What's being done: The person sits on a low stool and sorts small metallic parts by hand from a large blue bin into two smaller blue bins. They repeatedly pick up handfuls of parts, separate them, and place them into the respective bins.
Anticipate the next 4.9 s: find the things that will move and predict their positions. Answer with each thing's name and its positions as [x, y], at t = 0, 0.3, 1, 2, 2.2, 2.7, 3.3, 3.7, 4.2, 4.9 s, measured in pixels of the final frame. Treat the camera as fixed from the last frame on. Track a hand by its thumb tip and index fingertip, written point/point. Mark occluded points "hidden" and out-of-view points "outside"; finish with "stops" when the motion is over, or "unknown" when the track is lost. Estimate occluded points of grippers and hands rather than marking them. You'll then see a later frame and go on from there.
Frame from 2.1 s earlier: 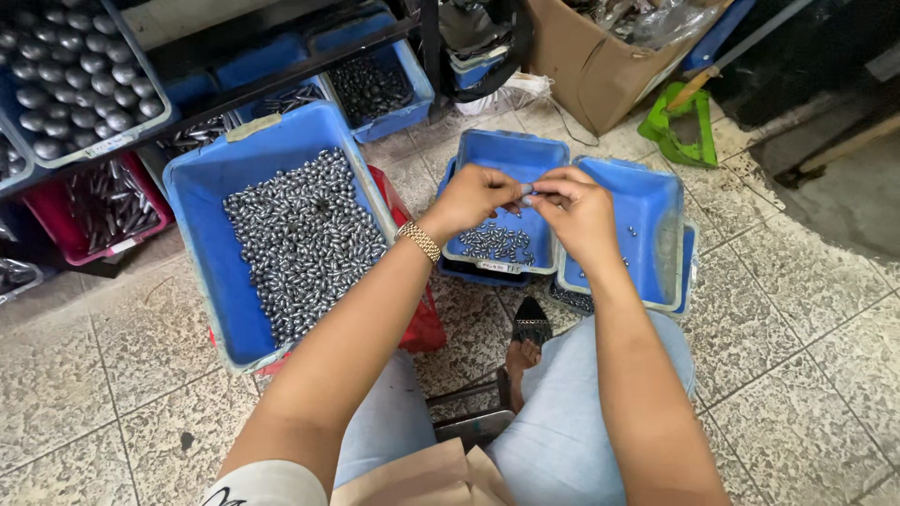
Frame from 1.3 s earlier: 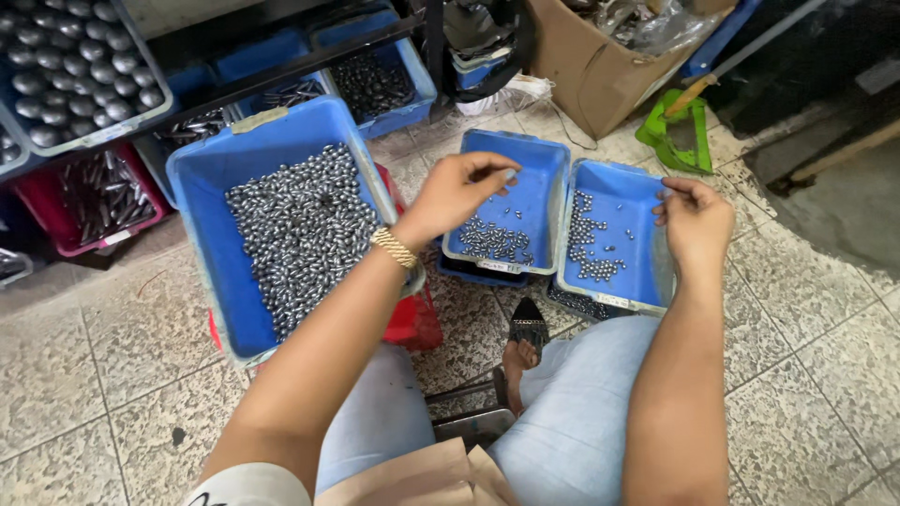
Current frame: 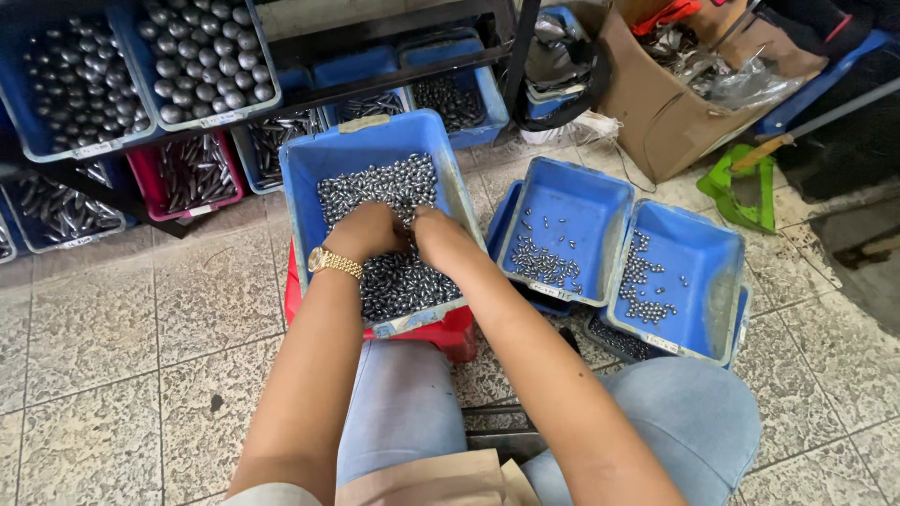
left hand: [406, 244]/[404, 239] [402, 249]/[402, 243] [404, 248]/[398, 243] [399, 236]/[397, 229] [398, 230]/[395, 227] [357, 214]/[356, 219] [374, 239]/[369, 236] [385, 229]/[390, 220] [387, 232]/[391, 233] [392, 226]/[395, 222]
right hand: [431, 244]/[424, 240] [430, 259]/[421, 255] [425, 279]/[416, 273] [410, 256]/[406, 256] [406, 239]/[398, 238] [413, 252]/[399, 249] [414, 242]/[401, 240] [415, 237]/[400, 227] [413, 229]/[403, 219] [409, 236]/[402, 227]

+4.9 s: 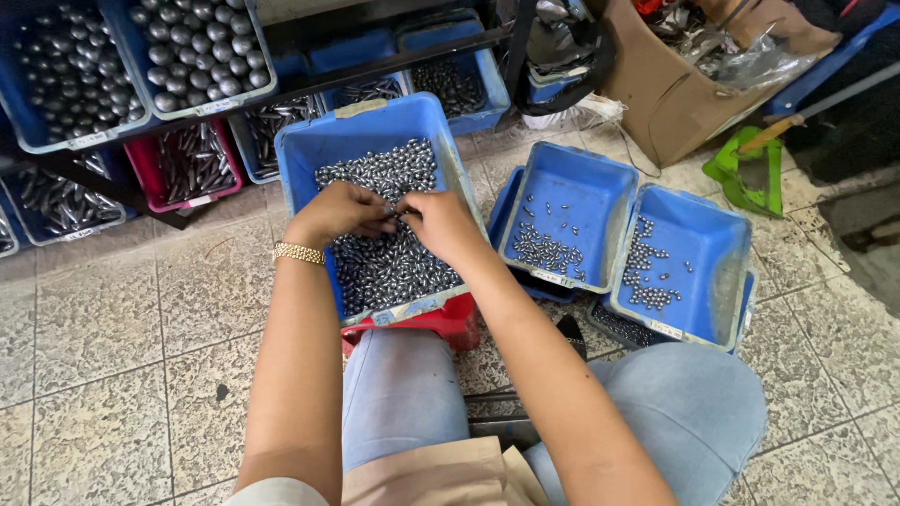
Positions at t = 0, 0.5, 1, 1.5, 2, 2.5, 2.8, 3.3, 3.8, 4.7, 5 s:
handful of small metal sinkers: [392, 211] [402, 203] [541, 191] [623, 196] [626, 210] [618, 199] [620, 204] [627, 196] [622, 192] hidden hidden
left hand: [389, 213]/[392, 210] [404, 199]/[407, 190] [541, 190]/[552, 182] [623, 199]/[632, 193] [627, 210]/[629, 204] [623, 197]/[628, 184] [628, 209]/[632, 177] [628, 192]/[629, 175] [627, 192]/[629, 182] [424, 211]/[425, 203] [399, 212]/[396, 214]
right hand: [407, 223]/[399, 214] [510, 188]/[506, 176] [628, 192]/[619, 179] [678, 215]/[669, 200] [637, 214]/[633, 200] [712, 218]/[721, 193] [649, 210]/[647, 194] [644, 207]/[639, 197] [741, 221]/[748, 207] [557, 206]/[553, 193] [418, 218]/[404, 215]

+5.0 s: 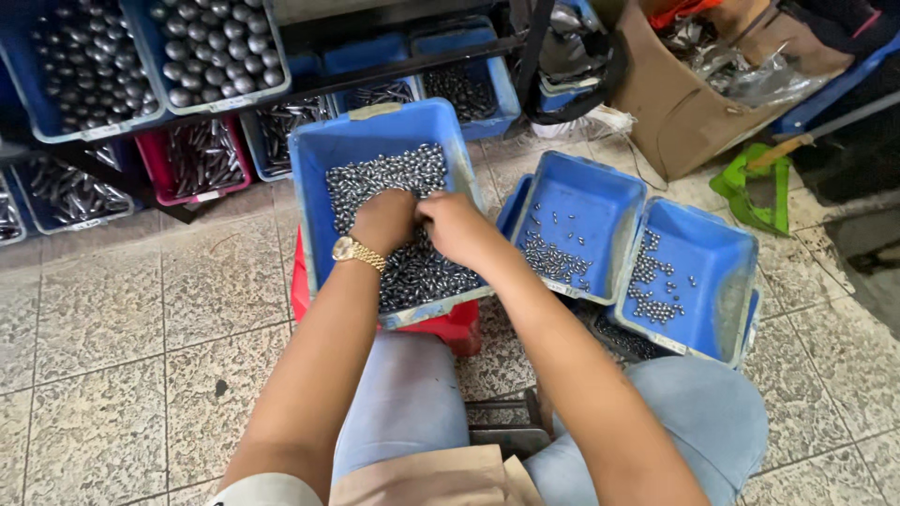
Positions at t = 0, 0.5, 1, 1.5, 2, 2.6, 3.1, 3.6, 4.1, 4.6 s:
left hand: [409, 215]/[406, 216] [397, 204]/[402, 203] [401, 216]/[403, 214] [411, 225]/[409, 220] [413, 231]/[410, 224] [414, 229]/[411, 224] [405, 216]/[405, 210] [404, 239]/[402, 230] [420, 243]/[409, 230] [428, 248]/[423, 239]
right hand: [429, 222]/[415, 218] [438, 210]/[425, 201] [437, 218]/[423, 220] [436, 227]/[429, 232] [433, 226]/[431, 232] [430, 244]/[428, 243] [428, 238]/[419, 237] [421, 220]/[420, 221] [418, 202]/[414, 196] [421, 191]/[413, 185]

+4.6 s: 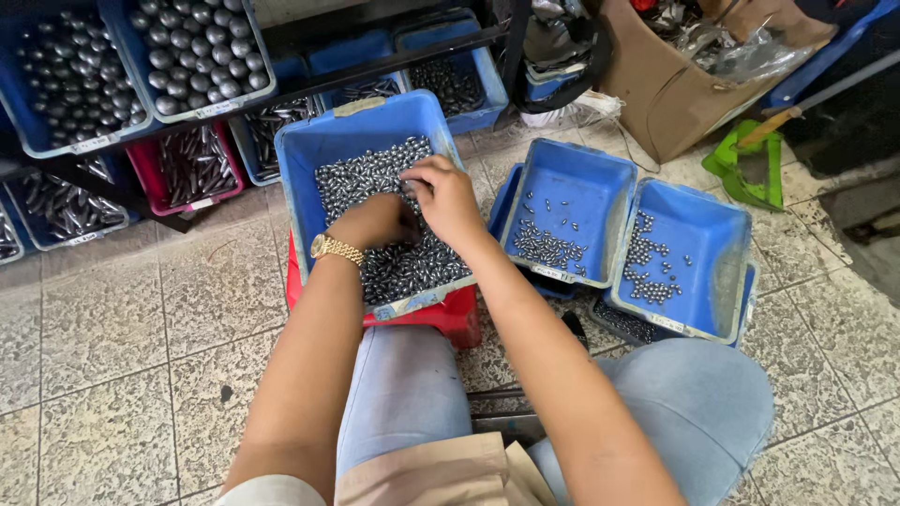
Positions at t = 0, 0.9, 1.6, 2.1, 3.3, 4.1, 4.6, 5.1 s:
small oval metal sinker: [408, 184] [738, 239] [712, 235] [739, 202] hidden hidden hidden hidden
left hand: [420, 240]/[416, 231] [443, 190]/[449, 191] [578, 195]/[577, 180] [573, 172]/[582, 165] [569, 171]/[583, 157] [383, 205]/[389, 197] [397, 216]/[395, 206] [401, 220]/[398, 211]
right hand: [410, 183]/[401, 177] [744, 230]/[736, 221] [712, 228]/[705, 216] [737, 199]/[744, 197] [720, 217]/[723, 206] [423, 202]/[400, 197] [420, 207]/[409, 203] [426, 210]/[418, 214]

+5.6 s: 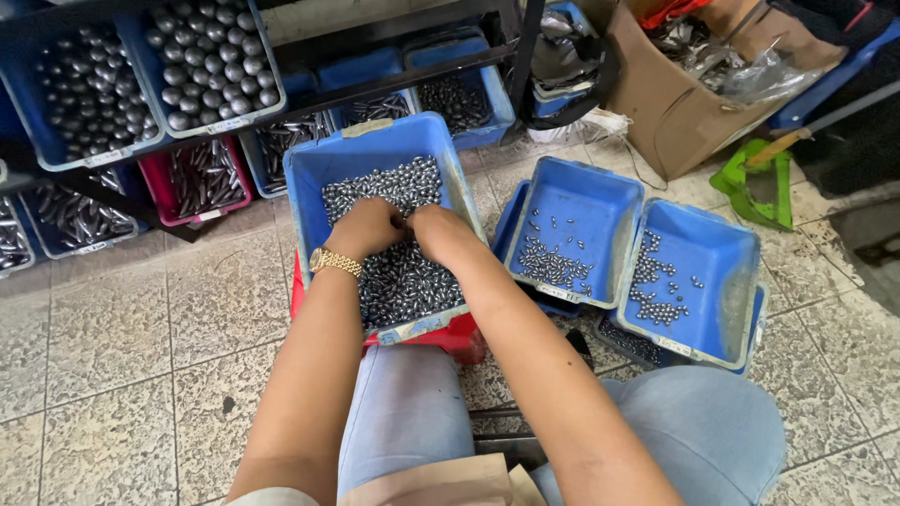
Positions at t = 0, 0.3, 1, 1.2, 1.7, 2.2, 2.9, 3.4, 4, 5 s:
left hand: [407, 234]/[402, 227] [400, 216]/[396, 214] [403, 213]/[399, 210] [402, 212]/[399, 210] [403, 212]/[400, 210] [413, 182]/[418, 199] [402, 205]/[418, 184] [408, 213]/[414, 196] [403, 214]/[409, 194] [413, 211]/[417, 207]
right hand: [426, 234]/[420, 241] [425, 242]/[418, 242] [430, 256]/[413, 259] [422, 264]/[407, 252] [428, 268]/[415, 267] [410, 221]/[402, 206] [425, 197]/[409, 186] [418, 208]/[406, 200] [415, 209]/[408, 202] [496, 212]/[497, 209]

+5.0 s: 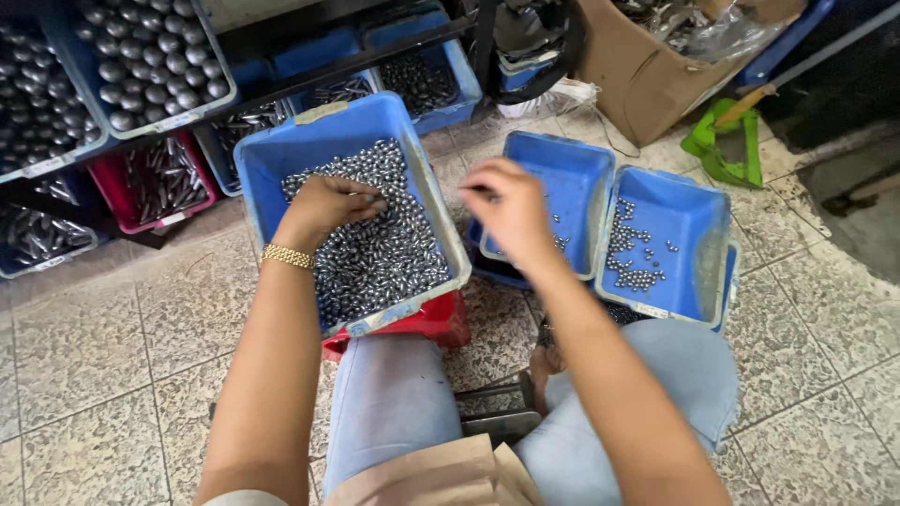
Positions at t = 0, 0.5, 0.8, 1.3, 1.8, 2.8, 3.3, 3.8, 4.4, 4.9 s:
handful of small metal sinkers: [371, 202] [440, 179] [505, 192] [580, 208] [581, 222] hidden hidden hidden hidden hidden
left hand: [375, 199]/[380, 193] [436, 168]/[450, 170] [512, 173]/[523, 180] [582, 200]/[593, 199] [583, 214]/[591, 213] [375, 211]/[377, 213] [365, 227]/[369, 221] [371, 226]/[368, 215] [379, 226]/[379, 223] [377, 237]/[379, 224]
right hand: [459, 193]/[460, 190] [565, 192]/[565, 176] [537, 190]/[535, 180] [604, 210]/[610, 197] [622, 218]/[620, 206] [412, 231]/[398, 235] [402, 234]/[398, 241] [375, 234]/[368, 233] [681, 220]/[666, 218] [645, 214]/[640, 203]

